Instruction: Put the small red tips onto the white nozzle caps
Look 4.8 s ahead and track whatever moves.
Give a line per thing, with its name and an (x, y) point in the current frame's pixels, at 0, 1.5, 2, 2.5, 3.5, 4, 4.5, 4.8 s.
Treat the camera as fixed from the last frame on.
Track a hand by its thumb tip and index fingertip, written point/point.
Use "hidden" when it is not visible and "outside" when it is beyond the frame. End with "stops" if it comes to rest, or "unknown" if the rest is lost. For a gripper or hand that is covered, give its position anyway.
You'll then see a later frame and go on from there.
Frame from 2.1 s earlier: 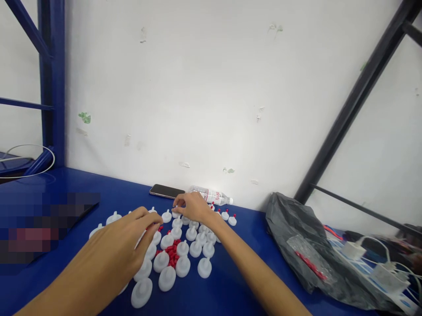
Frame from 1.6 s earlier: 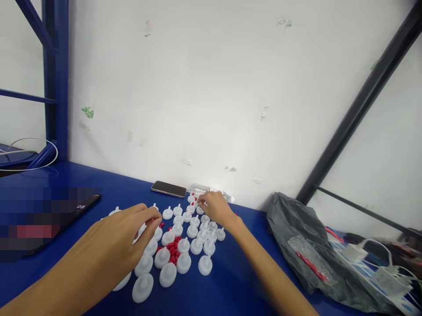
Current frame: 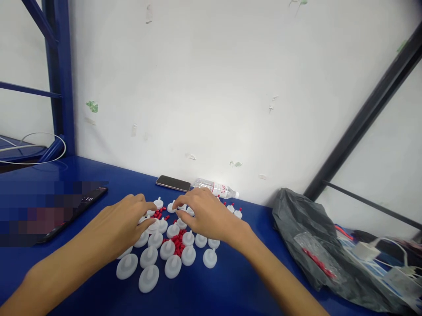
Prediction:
white nozzle cap: (183, 208) (177, 204) (233, 166) (225, 179) hidden hidden hidden hidden
white nozzle cap: hidden hidden hidden hidden hidden (178, 212) (172, 201) (176, 203)
small red tip: hidden hidden hidden hidden hidden hidden (165, 193) (193, 179)
left hand: (150, 214)/(153, 212) (171, 195)/(154, 224) (157, 201)/(157, 209) (156, 210)/(165, 213) (164, 206)/(165, 212) (180, 217)/(179, 205) (182, 204)/(167, 204) (173, 197)/(162, 219)
right hand: (178, 212)/(172, 212) (160, 218)/(160, 186) (229, 168)/(227, 165) (218, 181)/(218, 181) (213, 198)/(215, 191) (176, 207)/(181, 209) (161, 214)/(159, 190) (169, 211)/(156, 185)

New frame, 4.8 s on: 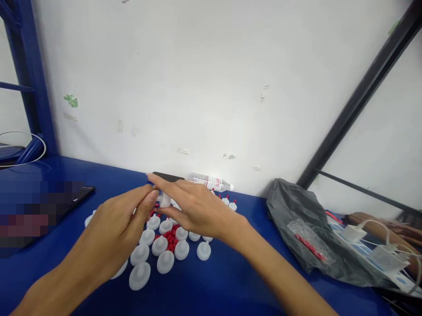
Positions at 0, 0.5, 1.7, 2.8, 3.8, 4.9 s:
white nozzle cap: (164, 199) (218, 161) hidden hidden hidden hidden
small red tip: (182, 173) (211, 159) hidden hidden hidden hidden
white nozzle cap: hidden hidden hidden (168, 200) (220, 175) hidden
left hand: (159, 192)/(150, 216) (145, 192)/(143, 205) (150, 202)/(159, 206) (166, 194)/(166, 195) (149, 208)/(161, 201) (130, 222)/(133, 235)
right hand: (157, 208)/(141, 181) (213, 164)/(206, 160) (214, 198)/(215, 191) (156, 213)/(162, 196) (214, 179)/(214, 179) (230, 206)/(233, 201)

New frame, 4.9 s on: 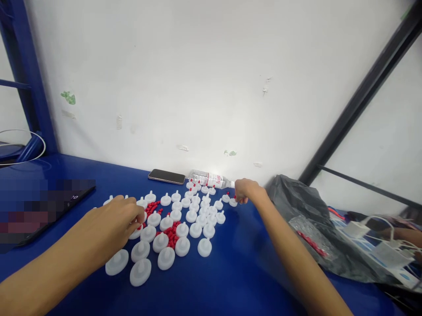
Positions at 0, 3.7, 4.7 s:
white nozzle cap: hidden (168, 201) (229, 147)
small red tip: hidden (153, 200) (220, 145)
left hand: (131, 219)/(135, 231) (160, 198)/(156, 210) (159, 198)/(144, 221)
right hand: (231, 202)/(234, 197) (157, 207)/(139, 171) (216, 148)/(221, 146)

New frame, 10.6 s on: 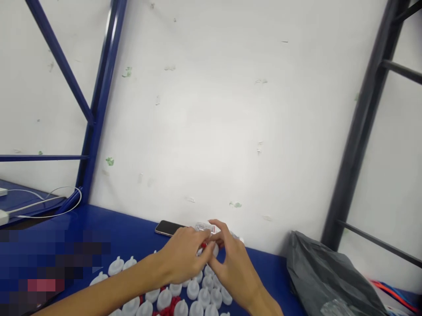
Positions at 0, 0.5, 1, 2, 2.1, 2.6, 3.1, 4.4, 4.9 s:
white nozzle cap: (214, 249) (204, 268) (192, 248) hidden hidden hidden hidden hidden hidden
left hand: (213, 245)/(205, 255) (198, 266)/(189, 280) (196, 248)/(184, 258) (175, 272)/(171, 266) (172, 279)/(166, 274) (177, 258)/(174, 252) (183, 241)/(172, 255) (177, 238)/(164, 257) (170, 253)/(166, 249)
right hand: (210, 251)/(205, 227) (195, 280)/(193, 260) (216, 250)/(217, 242) (242, 249)/(241, 252) (237, 254)/(236, 258) (226, 249)/(220, 248) (193, 250)/(188, 247) (218, 252)/(205, 229) (229, 240)/(226, 241)

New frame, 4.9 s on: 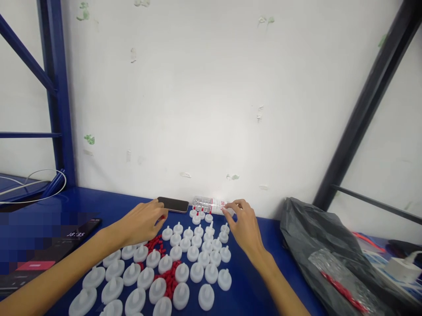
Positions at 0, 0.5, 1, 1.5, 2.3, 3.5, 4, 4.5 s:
white nozzle cap: hidden hidden hidden hidden (212, 215) (189, 222) (191, 220) (192, 218)
left hand: (167, 224)/(163, 221) (163, 235)/(163, 227) (163, 235)/(165, 224) (162, 237)/(162, 228) (169, 215)/(171, 215) unknown
right hand: (225, 209)/(223, 210) (221, 218)/(215, 219) (219, 222)/(214, 226) (218, 218)/(213, 222) (210, 216)/(204, 214) (180, 230)/(180, 209) (189, 218)/(177, 208) (190, 217)/(188, 210)

